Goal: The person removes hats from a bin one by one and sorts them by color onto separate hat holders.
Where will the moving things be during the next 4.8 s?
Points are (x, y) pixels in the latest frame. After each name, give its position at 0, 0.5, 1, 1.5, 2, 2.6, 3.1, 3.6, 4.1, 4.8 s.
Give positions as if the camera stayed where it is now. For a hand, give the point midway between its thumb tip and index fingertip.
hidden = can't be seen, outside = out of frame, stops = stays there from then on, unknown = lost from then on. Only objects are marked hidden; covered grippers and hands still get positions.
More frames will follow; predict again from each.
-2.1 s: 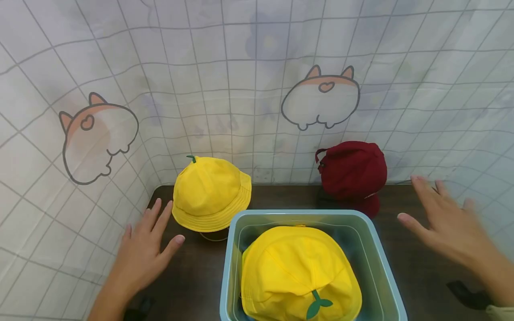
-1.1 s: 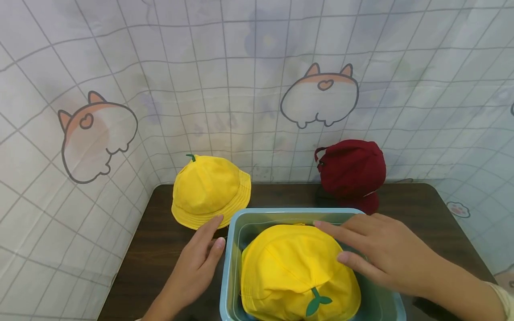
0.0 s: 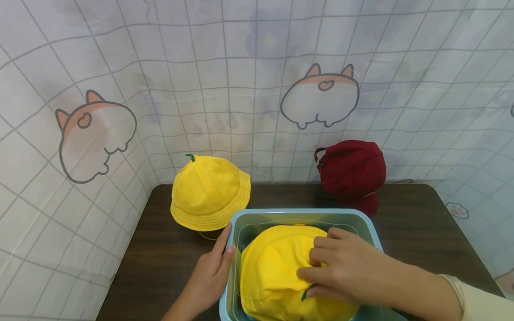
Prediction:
yellow bucket hat with green sprout: (296, 272) (297, 272) (297, 266) (288, 242) (264, 198) (225, 159) (203, 152) (191, 163) (195, 176) (200, 189)
left hand: (234, 230) (234, 230) (234, 229) (236, 242) (237, 235) (234, 229) stops
right hand: (300, 282) (302, 272) (308, 241) (303, 203) (278, 159) (237, 118) (205, 114) (188, 130) (189, 143) (196, 157)

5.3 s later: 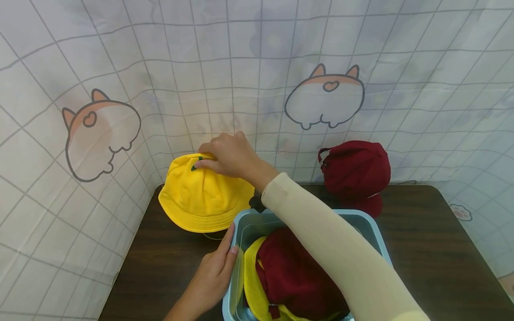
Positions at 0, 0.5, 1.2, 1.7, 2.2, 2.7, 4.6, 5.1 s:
left hand: (237, 230) (189, 209) (165, 195) (167, 194) (170, 199) (173, 198) unknown
right hand: (199, 161) (225, 137) (250, 167) (254, 179) (259, 185) (260, 185) (258, 204) (263, 184)

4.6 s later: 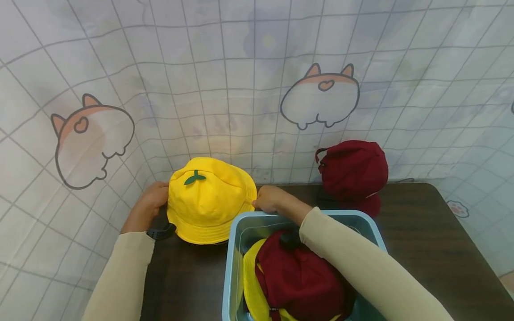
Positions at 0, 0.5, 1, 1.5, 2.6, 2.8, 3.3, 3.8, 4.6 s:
dark red baseball cap: (300, 279) (300, 279) (300, 279) (300, 279) (312, 269) (320, 258) (356, 207) (397, 139) (385, 116)
right hand: (256, 206) (261, 186) (285, 232) (296, 257) (319, 235) (333, 221) (375, 160) (421, 88) (406, 62)

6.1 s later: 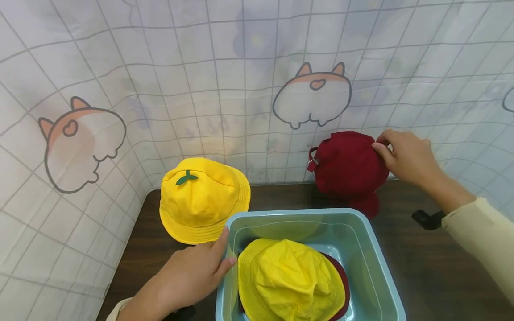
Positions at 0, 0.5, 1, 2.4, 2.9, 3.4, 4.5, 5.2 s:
left hand: (235, 239) (267, 192) (309, 152) (314, 164) (316, 164) (311, 161) (231, 220) (231, 233)
right hand: (370, 146) (377, 145) (393, 183) (367, 206) (367, 205) (376, 198) (319, 206) (292, 262)

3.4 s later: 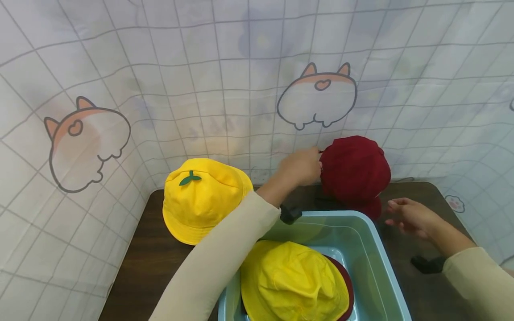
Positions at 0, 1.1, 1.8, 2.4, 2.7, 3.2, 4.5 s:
plain yellow bucket hat: (294, 282) (294, 282) (294, 282) (294, 282) (290, 282) (293, 280) (265, 188)
left hand: (316, 162) (235, 222) (234, 234) (236, 241) stops
right hand: (382, 200) (324, 208) (296, 264) (300, 285) (303, 281) (307, 269) (287, 151)

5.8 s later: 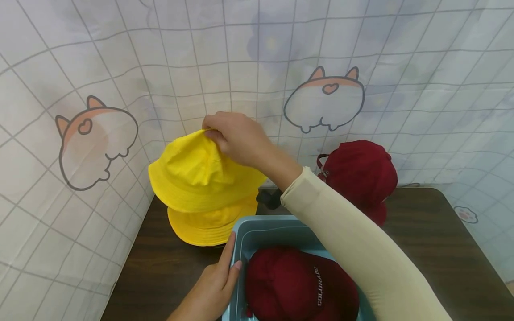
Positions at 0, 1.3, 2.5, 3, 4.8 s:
plain yellow bucket hat: (205, 174) (208, 191) stops
left hand: (240, 241) (237, 238) (165, 193) (167, 199) (181, 177)
right hand: (208, 136) (211, 150) (258, 184) (257, 192) (255, 210)

